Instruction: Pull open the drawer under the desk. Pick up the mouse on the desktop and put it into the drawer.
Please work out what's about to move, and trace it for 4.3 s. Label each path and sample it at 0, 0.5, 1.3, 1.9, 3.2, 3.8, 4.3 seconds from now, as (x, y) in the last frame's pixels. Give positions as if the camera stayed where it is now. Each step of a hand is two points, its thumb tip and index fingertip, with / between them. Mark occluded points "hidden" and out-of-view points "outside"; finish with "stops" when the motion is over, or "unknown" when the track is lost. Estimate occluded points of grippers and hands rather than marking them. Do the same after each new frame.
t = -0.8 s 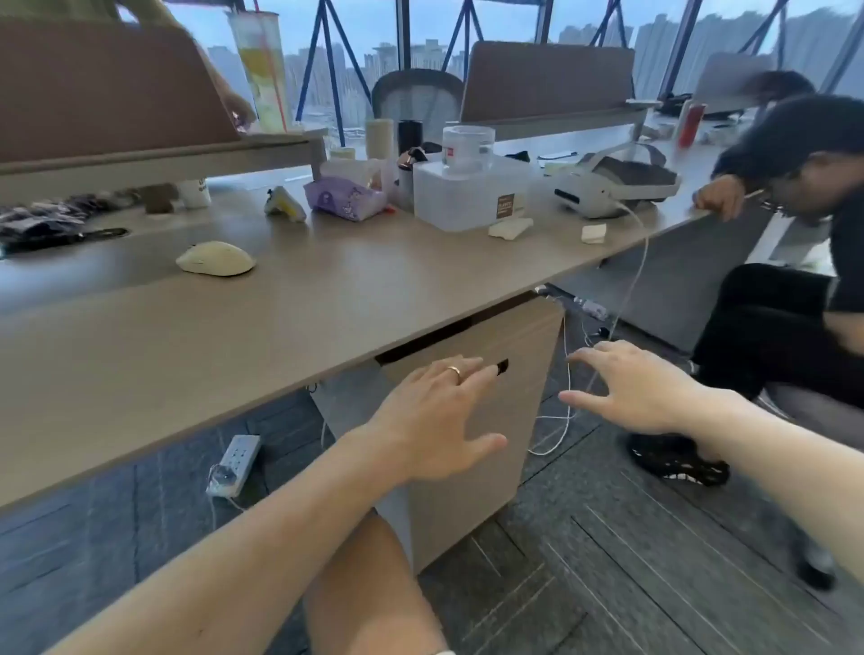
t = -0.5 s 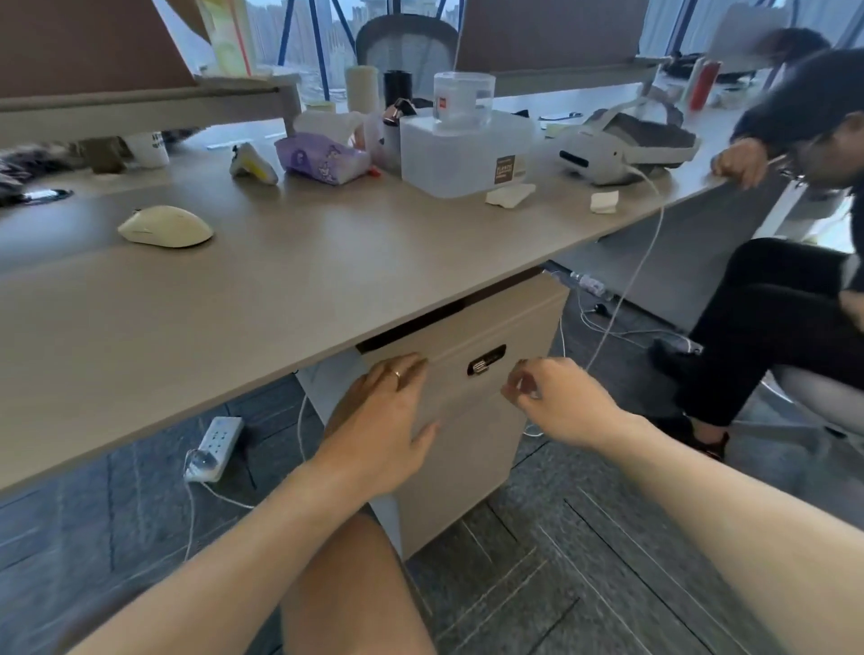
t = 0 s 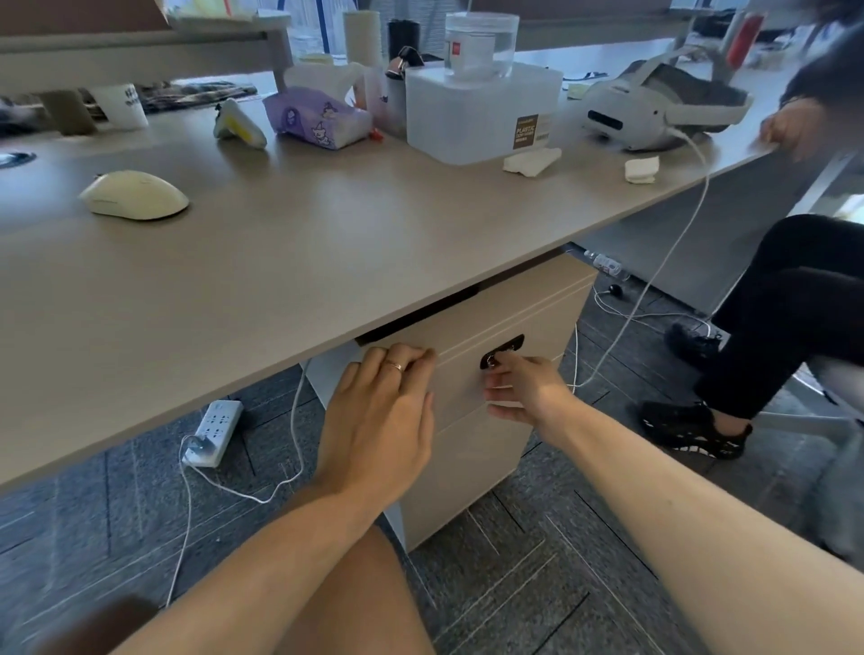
light wood drawer with black lock: (497, 357) (511, 365) (598, 483) (563, 453) stops
cream computer mouse: (135, 196) (135, 196) (135, 196) (135, 196) (127, 200) (267, 251) (626, 315)
left hand: (424, 397)/(429, 357) (378, 417)/(427, 362) (376, 411)/(432, 359) (453, 344)/(473, 256) (52, 273)/(32, 231) (185, 338)/(185, 280) (535, 454)/(522, 344)
right hand: (496, 357)/(486, 373) (507, 367)/(500, 379) (692, 537)/(663, 545) (776, 417)/(727, 456) (118, 229)/(81, 168) (253, 284)/(225, 220) (611, 345)/(605, 263)

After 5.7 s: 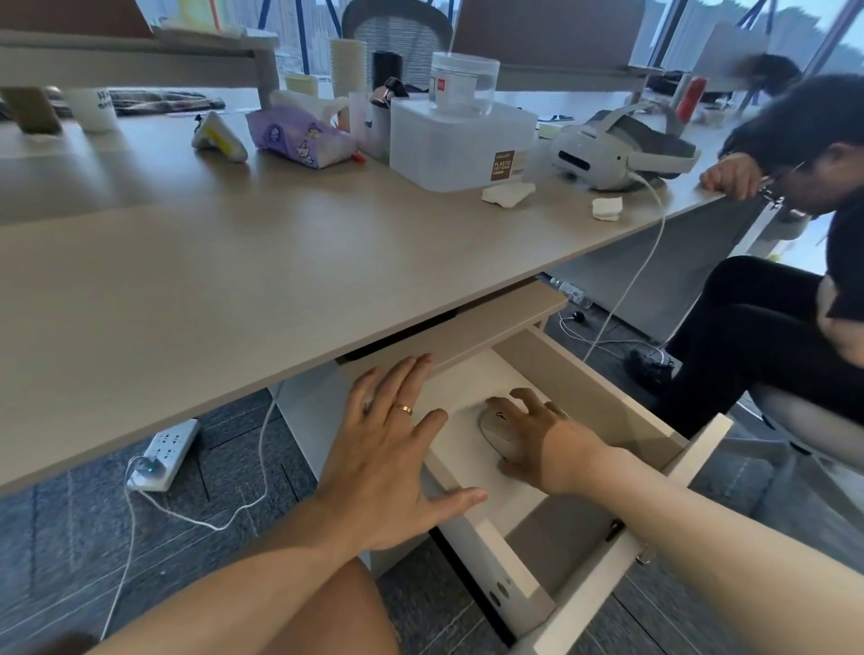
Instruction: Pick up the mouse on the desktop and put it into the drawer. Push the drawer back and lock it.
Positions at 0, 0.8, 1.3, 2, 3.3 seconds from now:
light wood drawer with black lock: (567, 513) (567, 513) (565, 494) (511, 443) (468, 378)
left hand: (484, 484)/(439, 416) (483, 485)/(439, 420) (484, 470)/(422, 350) (489, 468)/(421, 351) (374, 419)/(409, 371)
right hand: (501, 464)/(490, 400) (529, 436)/(531, 362) (651, 491)/(667, 457) (560, 414)/(573, 396) (485, 363)/(484, 342)

